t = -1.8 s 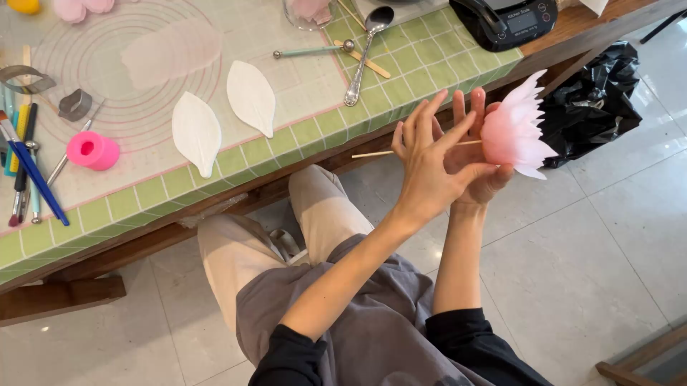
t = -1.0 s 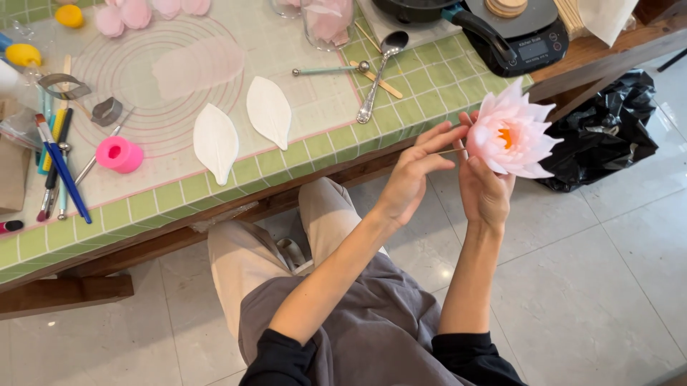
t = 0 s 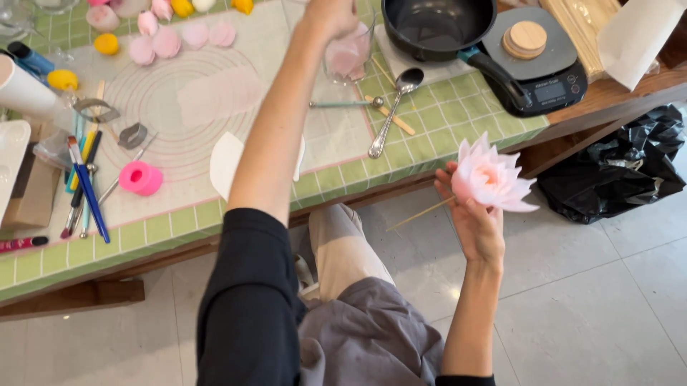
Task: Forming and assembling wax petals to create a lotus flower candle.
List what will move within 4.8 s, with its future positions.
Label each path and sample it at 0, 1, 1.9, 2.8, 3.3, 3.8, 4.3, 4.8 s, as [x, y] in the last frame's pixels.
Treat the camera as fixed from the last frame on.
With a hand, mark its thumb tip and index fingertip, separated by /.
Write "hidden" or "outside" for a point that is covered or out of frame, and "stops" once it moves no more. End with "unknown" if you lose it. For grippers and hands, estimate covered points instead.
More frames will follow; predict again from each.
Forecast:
pink wax lotus flower on a stick: [489, 178] [482, 175] [483, 175] [485, 175] [480, 171] [474, 175] [483, 204] [491, 225]
pale pink wax petal: hidden [385, 10] [420, 44] [414, 34] [420, 13] [414, 11] [449, 75] [483, 166]
left hand: [350, 14]/[351, 10] outside [409, 32]/[414, 27] [412, 27]/[411, 7] [415, 3]/[418, 2] outside/[398, 8] [443, 54]/[445, 45] [484, 153]/[486, 155]
right hand: [468, 200]/[469, 162] [449, 194]/[463, 161] [450, 194]/[464, 163] [450, 195]/[469, 160] [449, 194]/[470, 153] [438, 191]/[455, 156] [490, 189]/[463, 158] [458, 210]/[487, 164]

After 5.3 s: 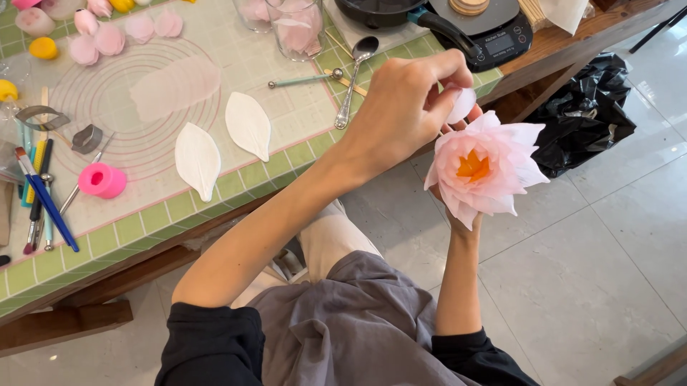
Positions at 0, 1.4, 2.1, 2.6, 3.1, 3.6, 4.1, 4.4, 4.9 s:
pink wax lotus flower on a stick: [481, 165] [461, 145] [460, 147] [469, 144] [458, 148] [451, 147] [446, 148] [444, 149] [439, 154]
left hand: [460, 88]/[463, 90] [446, 96]/[446, 92] [449, 96]/[444, 97] [416, 111]/[433, 102] [405, 133]/[421, 116] [399, 141]/[414, 126] [400, 145]/[409, 128] [399, 149]/[412, 132] [377, 115]/[389, 101]
right hand: [472, 160]/[474, 121] [417, 160]/[437, 133] [420, 161]/[434, 134] [430, 157]/[448, 129] [416, 163]/[435, 136] [413, 164]/[427, 137] [413, 164]/[427, 137] [410, 167]/[424, 140] [410, 166]/[421, 139]

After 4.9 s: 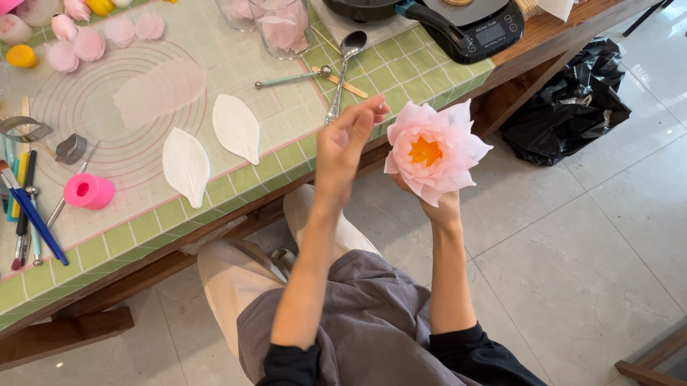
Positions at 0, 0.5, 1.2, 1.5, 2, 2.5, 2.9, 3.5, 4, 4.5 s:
pink wax lotus flower on a stick: [434, 150] [432, 153] [433, 152] [444, 146] [445, 140] [430, 141] [432, 135] [503, 112] [523, 44] outside
black saucepan with teal-trimmed handle: [365, 7] [365, 7] [365, 7] [365, 7] [365, 7] [365, 7] [365, 7] [365, 7] [347, 3] outside
left hand: [369, 114]/[381, 99] [407, 99]/[412, 99] [408, 100]/[414, 99] [387, 96]/[402, 84] [388, 149]/[385, 126] [385, 146]/[397, 128] [374, 141]/[393, 119] [426, 63]/[420, 58] [400, 61]/[400, 66] outside
right hand: [404, 164]/[415, 136] [399, 170]/[413, 137] [398, 165]/[410, 134] [414, 160]/[420, 132] [401, 163]/[420, 131] [393, 159]/[406, 136] [393, 155]/[407, 132] [447, 123]/[489, 91] [467, 59]/[510, 36] outside

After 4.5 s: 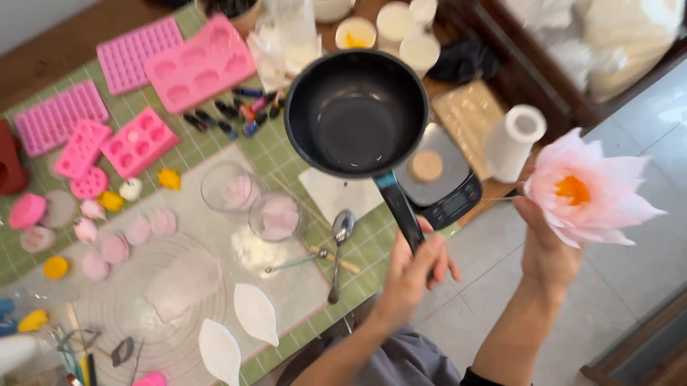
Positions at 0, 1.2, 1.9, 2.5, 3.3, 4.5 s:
pink wax lotus flower on a stick: [585, 190] [595, 54] [589, 55] [598, 49] [568, 43] [389, 223]
black saucepan with teal-trimmed handle: [356, 113] outside outside stops
left hand: [435, 240]/[432, 231] [371, 38]/[367, 55] [369, 33]/[366, 36] [341, 38]/[351, 36] [373, 4]/outside [352, 276]/[339, 202]
right hand: [518, 202]/[567, 169] [534, 82]/[563, 38] [525, 85]/[557, 41] [542, 73]/[573, 34] [515, 72]/[542, 30] [364, 247]/[363, 200]

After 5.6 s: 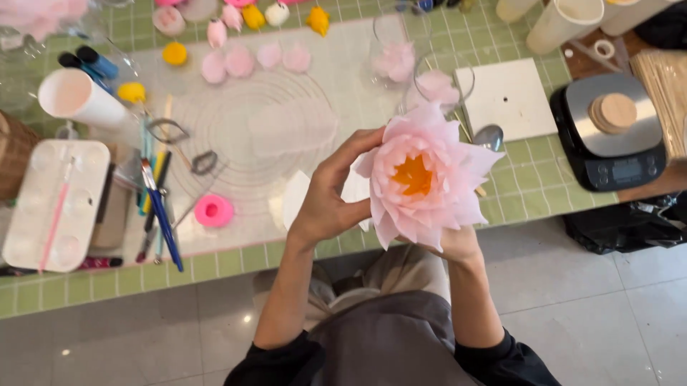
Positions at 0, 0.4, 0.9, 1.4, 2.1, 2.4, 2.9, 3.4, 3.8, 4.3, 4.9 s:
pink wax lotus flower on a stick: [423, 176] [419, 218] [414, 249] [437, 272] [413, 241] [408, 243] [445, 238] [448, 264] [441, 240] [444, 240] [434, 232]
left hand: [392, 201]/[386, 130] [390, 246]/[391, 201] [391, 296]/[380, 237] [415, 292]/[402, 237] [404, 283]/[388, 218] [400, 295]/[387, 220] [416, 291]/[404, 242] [430, 314]/[411, 285] [421, 290]/[407, 252] [418, 278]/[413, 231] [420, 316]/[377, 210]
right hand: [403, 224]/[429, 169] [388, 254]/[407, 204] [383, 283]/[408, 225] [387, 308]/[415, 238] [395, 257]/[419, 224] [390, 256]/[418, 219] [431, 281]/[411, 205] [449, 286]/[406, 219] [434, 271]/[406, 198] [421, 274]/[410, 197] [395, 241]/[428, 204]

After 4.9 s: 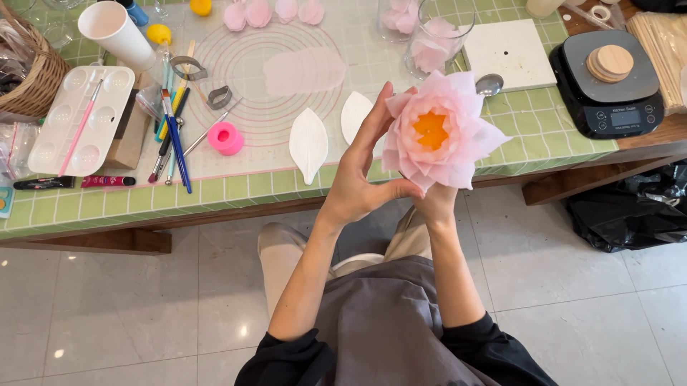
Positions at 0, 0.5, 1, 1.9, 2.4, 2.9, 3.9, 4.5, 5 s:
pink wax lotus flower on a stick: [439, 131] [455, 133] [447, 118] [473, 83] [390, 136] [386, 135] stops
large metal petal cutter: [189, 68] [189, 68] [189, 68] [189, 68] [197, 57] [228, 65] [238, 110] stops
small metal petal cutter: [219, 98] [219, 98] [219, 98] [219, 98] [219, 98] [219, 98] [219, 98] [219, 98] [221, 75]
left hand: [425, 203]/[385, 91] [426, 202]/[398, 92] [419, 171]/[400, 87] [184, 77]/[176, 65] [197, 67]/[194, 49] [222, 72]/[220, 68] [185, 91]/[181, 91] [187, 89]/[191, 74] [223, 83]/[219, 70]
right hand: [400, 159]/[433, 121] [431, 135]/[457, 96] [412, 123]/[449, 84] [466, 107]/[446, 69] [407, 160]/[360, 140] [397, 159]/[355, 140] [393, 153]/[359, 138] stops

